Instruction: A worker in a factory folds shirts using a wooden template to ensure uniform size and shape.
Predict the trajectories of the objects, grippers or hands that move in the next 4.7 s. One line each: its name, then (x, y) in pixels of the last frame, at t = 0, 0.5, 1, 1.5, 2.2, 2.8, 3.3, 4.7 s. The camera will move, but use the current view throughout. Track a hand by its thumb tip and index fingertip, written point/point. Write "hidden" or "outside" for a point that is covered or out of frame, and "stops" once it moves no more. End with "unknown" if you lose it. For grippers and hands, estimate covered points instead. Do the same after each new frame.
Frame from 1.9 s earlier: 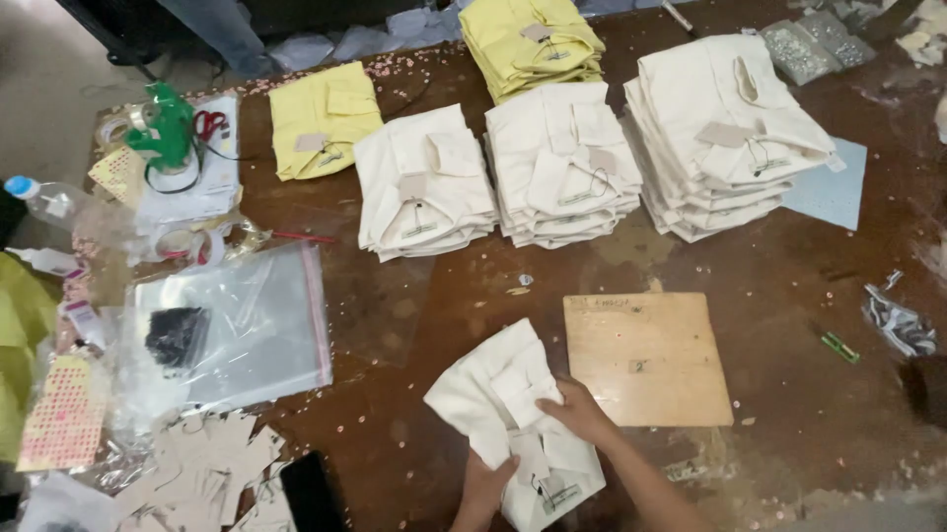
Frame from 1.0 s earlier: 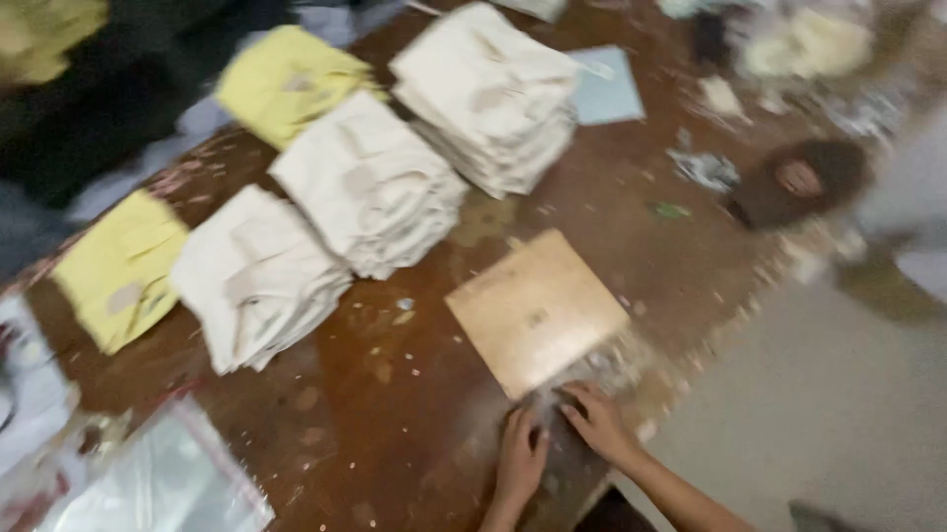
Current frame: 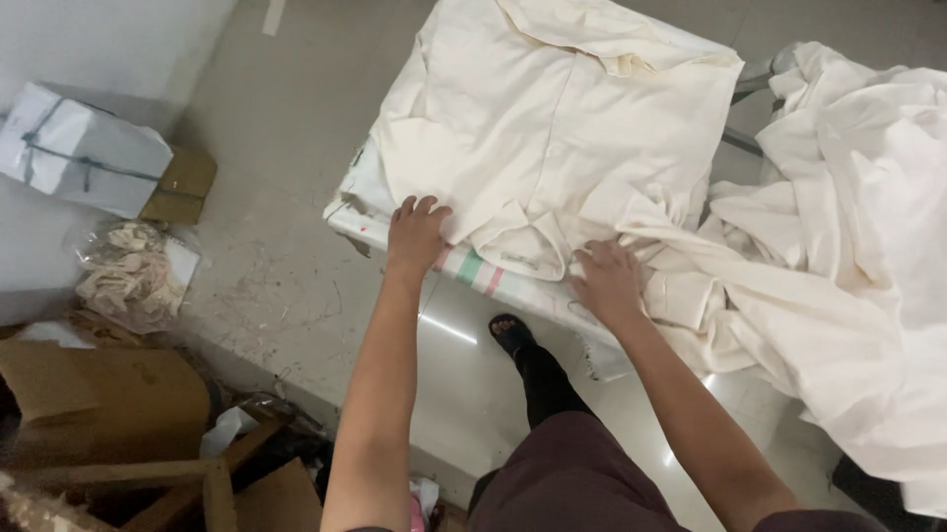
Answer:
cream long-sleeved shirt: (555, 133) (547, 131) (470, 380) outside outside outside outside outside
left hand: (445, 242)/(447, 213) (456, 247)/(464, 207) outside outside outside outside outside outside
right hand: (575, 280)/(578, 256) (585, 229)/(579, 217) outside (517, 504)/(510, 499) outside outside outside outside

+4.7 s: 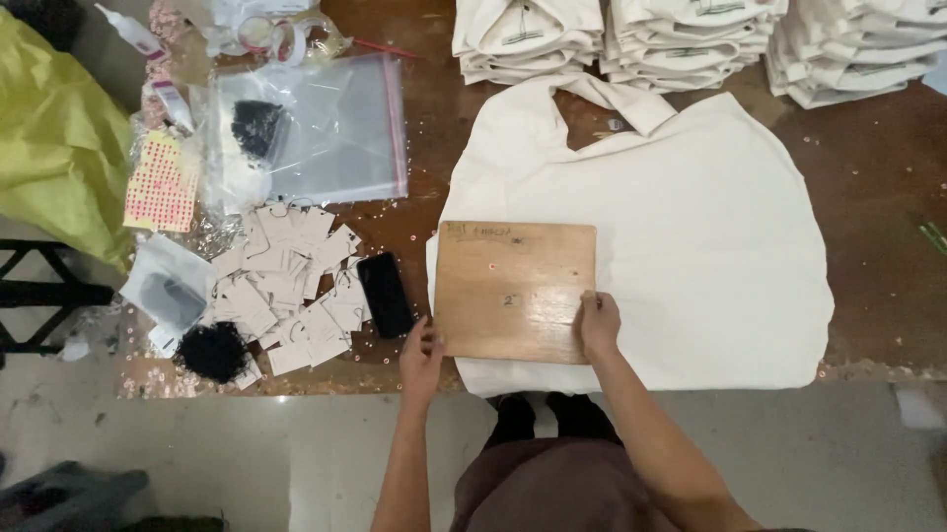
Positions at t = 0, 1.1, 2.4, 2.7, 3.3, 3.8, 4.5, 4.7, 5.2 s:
cream long-sleeved shirt: (636, 244) (647, 291) (672, 223) (655, 219) (655, 232) (626, 270) (611, 256) (592, 256) (616, 259)
wooden folding template: (515, 293) (454, 274) stops
left hand: (440, 340)/(425, 319) (499, 456)/(498, 445) (553, 297)/(549, 289) (512, 284)/(505, 271) (518, 178)/(512, 165) (541, 267)/(543, 252) (445, 313)/(438, 275) (440, 290)/(434, 241) (504, 290)/(490, 270)
right hand: (587, 296)/(589, 297) (749, 418)/(739, 396) (647, 188)/(651, 162) (752, 259)/(725, 238) (756, 178)/(755, 165) (687, 222)/(688, 205) (627, 263)/(620, 246) (587, 414)/(578, 423) (513, 228)/(512, 204)

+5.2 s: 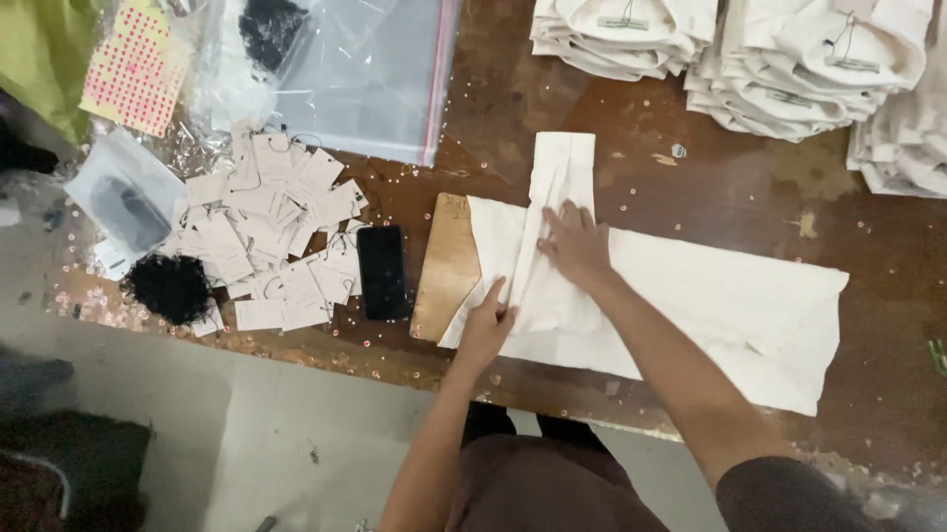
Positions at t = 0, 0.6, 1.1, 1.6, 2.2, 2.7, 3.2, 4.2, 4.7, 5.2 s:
cream long-sleeved shirt: (636, 303) (607, 296) (578, 280) (561, 285) (547, 282) (542, 275) (537, 283) (525, 276) (527, 269) (504, 257)
wooden folding template: (447, 266) (447, 266) (447, 266) (447, 266) (447, 266) (447, 266) (450, 269) (605, 330) (749, 289) (751, 227)
left hand: (514, 311)/(503, 282) (605, 333)/(588, 307) (794, 423)/(808, 387) (729, 399)/(701, 387) (534, 370)/(521, 356) (452, 351)/(447, 354) (459, 356)/(445, 357) (552, 383)/(533, 376) (555, 368)/(557, 393) (422, 313)/(416, 309)
right hand: (540, 241)/(545, 212) (840, 314)/(852, 293) (802, 299)/(804, 283) (775, 353)/(749, 332) (521, 277)/(510, 282) (525, 238)/(527, 215) (553, 271)/(549, 258) (623, 356)/(624, 363) (831, 344)/(827, 357) (475, 313)/(475, 277)

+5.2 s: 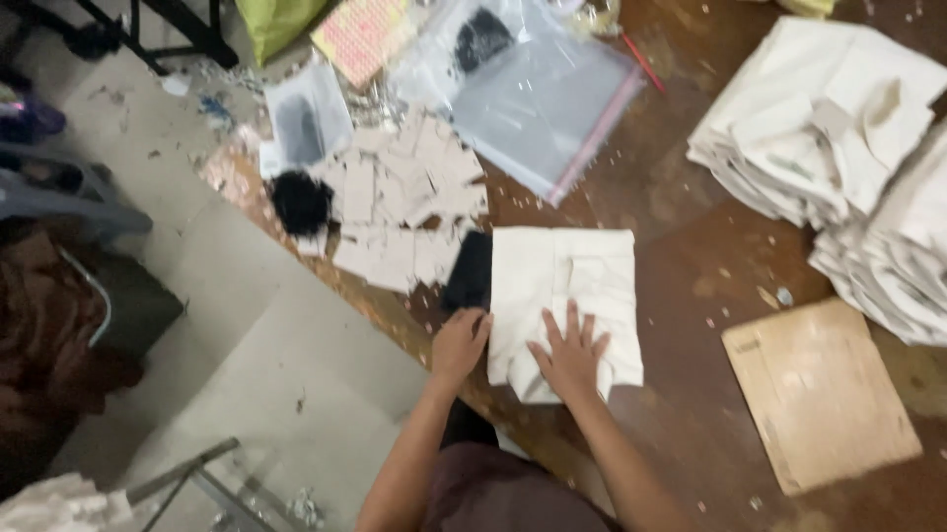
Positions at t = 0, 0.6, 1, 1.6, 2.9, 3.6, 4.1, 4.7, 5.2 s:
cream long-sleeved shirt: (565, 310) (573, 326) (573, 326) (573, 326) (583, 321) (592, 347) (604, 368) (608, 379) (606, 370)
paper hang tag with string: hidden hidden (442, 198) (515, 298) (662, 469) (657, 467) (651, 461) (617, 482) (612, 469)
left hand: (491, 320)/(484, 314) (464, 212)/(457, 189) (456, 203)/(453, 197) (520, 310)/(528, 303) (598, 430)/(610, 411) (596, 394)/(595, 395) (598, 411)/(592, 383) (625, 459)/(644, 433) (626, 452)/(646, 428)
right hand: (532, 343)/(546, 312) (536, 335)/(548, 306) (557, 369)/(565, 339) (563, 381)/(576, 348) (607, 427)/(598, 420) (606, 444)/(611, 424) (603, 464)/(608, 449) (627, 442)/(624, 431) (624, 425)/(624, 420)

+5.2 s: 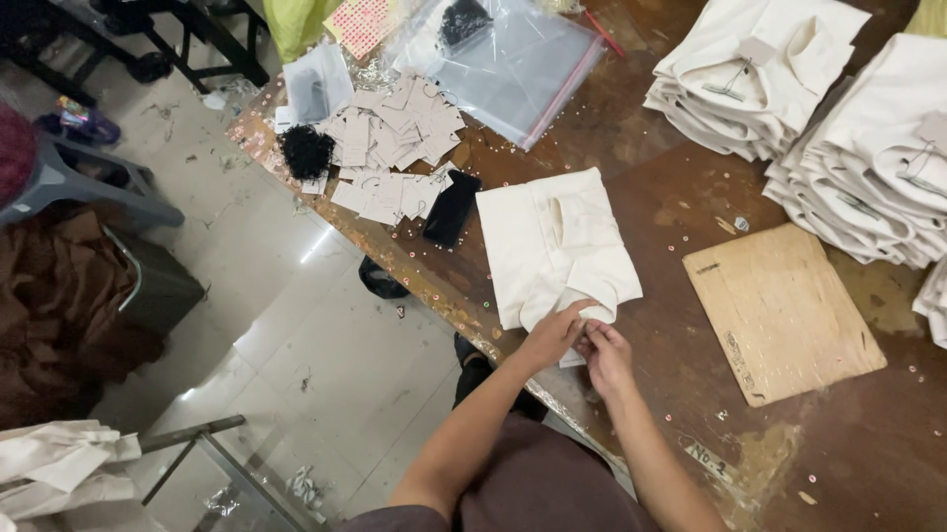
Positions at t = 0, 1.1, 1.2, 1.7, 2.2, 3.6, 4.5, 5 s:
cream long-sleeved shirt: (558, 248) (557, 249) (558, 251) (557, 246) (550, 234) outside stops
wooden folding template: (783, 313) (783, 313) (783, 313) (783, 313) (783, 313) (805, 297) hidden hidden
paper hang tag with string: (573, 356) (572, 357) (572, 359) (577, 342) (564, 258) (564, 258) hidden hidden
left hand: (579, 324)/(596, 303) (582, 324)/(594, 307) (582, 325)/(593, 312) (565, 303)/(565, 295) (527, 281)/(524, 261) (808, 194)/(803, 184) outside outside
right hand: (588, 326)/(588, 322) (586, 329)/(584, 324) (585, 330)/(583, 324) (594, 330)/(607, 333) (601, 253)/(616, 217) (922, 300)/(915, 301) outside outside

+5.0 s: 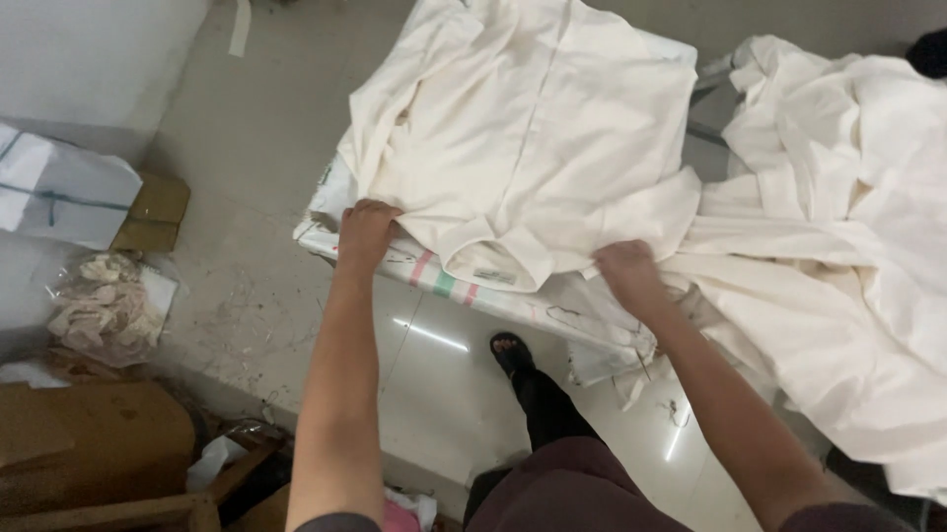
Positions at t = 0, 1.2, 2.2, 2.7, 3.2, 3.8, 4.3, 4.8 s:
cream long-sleeved shirt: (525, 148) outside outside outside outside stops
left hand: (393, 223)/(400, 215) outside outside outside outside outside outside outside
right hand: (605, 262)/(601, 263) outside outside outside outside outside outside outside

